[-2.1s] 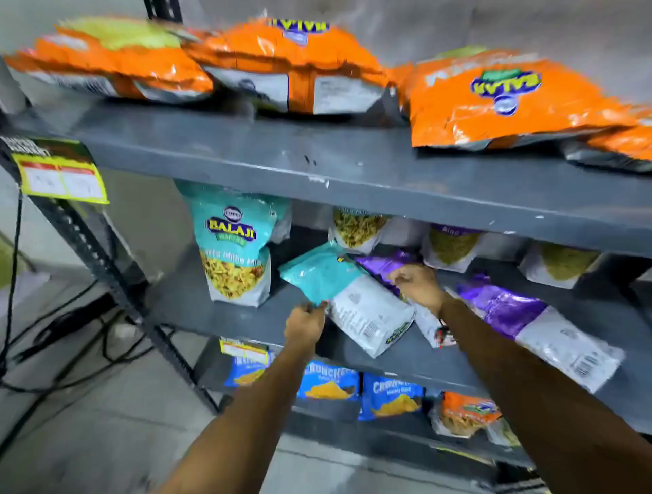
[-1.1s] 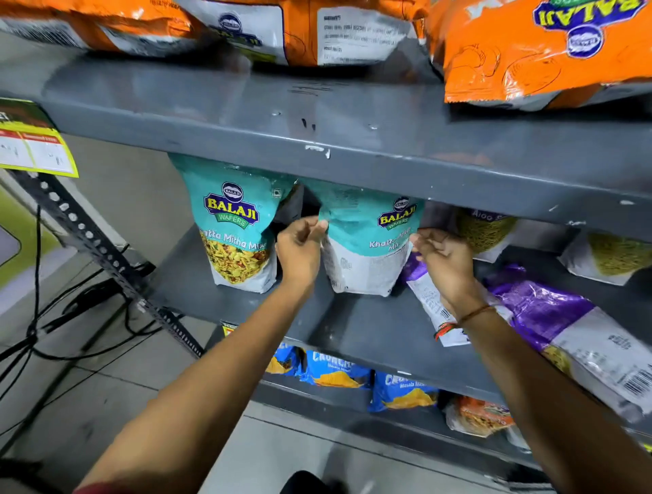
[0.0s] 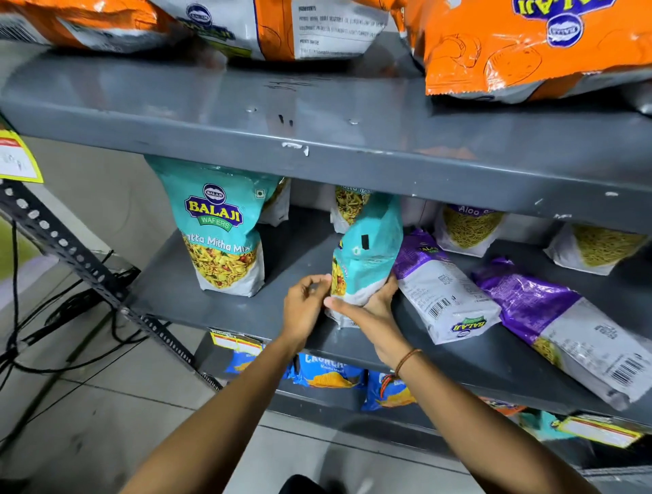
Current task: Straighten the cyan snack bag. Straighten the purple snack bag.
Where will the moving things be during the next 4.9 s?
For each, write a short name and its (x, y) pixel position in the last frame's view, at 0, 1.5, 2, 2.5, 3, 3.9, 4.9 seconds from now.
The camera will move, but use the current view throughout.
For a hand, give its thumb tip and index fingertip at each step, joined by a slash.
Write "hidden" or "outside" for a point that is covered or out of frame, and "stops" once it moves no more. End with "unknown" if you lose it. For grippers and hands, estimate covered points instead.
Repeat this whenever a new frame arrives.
purple Aloo Sev snack bag: (440, 288) (440, 288) (446, 286) (460, 283) (504, 280) stops
left hand: (327, 280)/(332, 284) (402, 306)/(391, 312) (410, 280)/(411, 292) (421, 286)/(422, 290) (440, 284)/(442, 275) (466, 316)/(480, 340) (468, 306)/(439, 281)
right hand: (325, 303)/(371, 267) (479, 272)/(473, 264) (465, 272)/(463, 280) (486, 274)/(477, 273) (537, 303)/(527, 301) (478, 338)/(506, 302) (540, 313)/(540, 291)

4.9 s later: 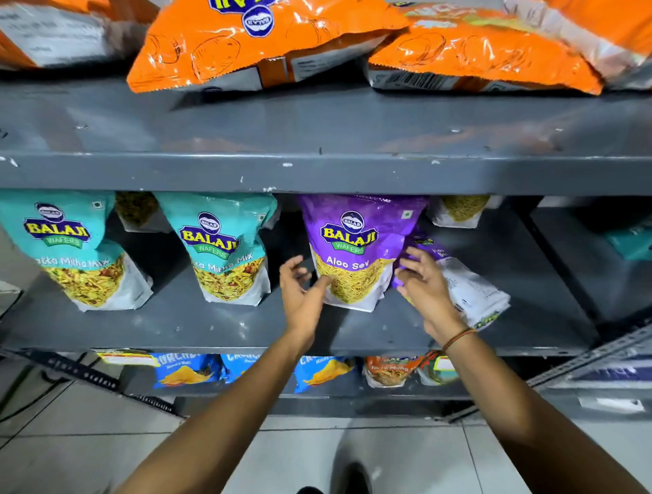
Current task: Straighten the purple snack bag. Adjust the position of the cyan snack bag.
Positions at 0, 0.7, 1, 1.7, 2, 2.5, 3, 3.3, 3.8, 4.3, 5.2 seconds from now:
purple Aloo Sev snack bag: (464, 285) (441, 283) (441, 282) (501, 244) (497, 243) (519, 252) (503, 247) (500, 248) (509, 248) (503, 260) (503, 260)
left hand: (333, 279)/(308, 261) (417, 288)/(416, 297) (425, 290)/(417, 300) (458, 255)/(468, 254) (442, 247)/(452, 243) (489, 284)/(496, 287) (507, 281)/(464, 245) (493, 292)/(465, 264) (498, 304)/(454, 269) (376, 330)/(335, 295) (361, 296)/(335, 272)
right hand: (399, 274)/(401, 254) (462, 268)/(466, 284) (473, 274)/(466, 274) (544, 262)/(539, 265) (526, 284)/(533, 277) (505, 293)/(526, 270) (525, 283)/(520, 267) (501, 301)/(508, 267) (507, 308)/(525, 264) (444, 318)/(470, 284) (380, 301)/(380, 270)

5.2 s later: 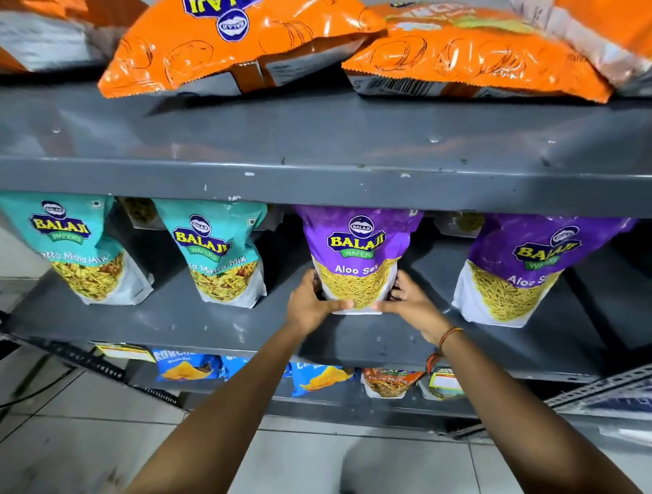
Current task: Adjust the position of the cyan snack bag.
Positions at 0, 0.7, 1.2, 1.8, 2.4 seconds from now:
cyan Balaji snack bag: (216, 253) (216, 253) (228, 257) stops
purple Aloo Sev snack bag: (357, 260) (374, 263) stops
cyan Balaji snack bag: (73, 249) (73, 249) (73, 249) (73, 249) (96, 251)
left hand: (354, 304)/(329, 278) (218, 299)/(177, 282) (208, 301)/(206, 275) (154, 292)/(127, 282) (91, 298)/(85, 270)
right hand: (374, 310)/(377, 278) (246, 307)/(270, 265) (230, 303)/(248, 270) (204, 297)/(247, 254) (110, 307)/(137, 283)

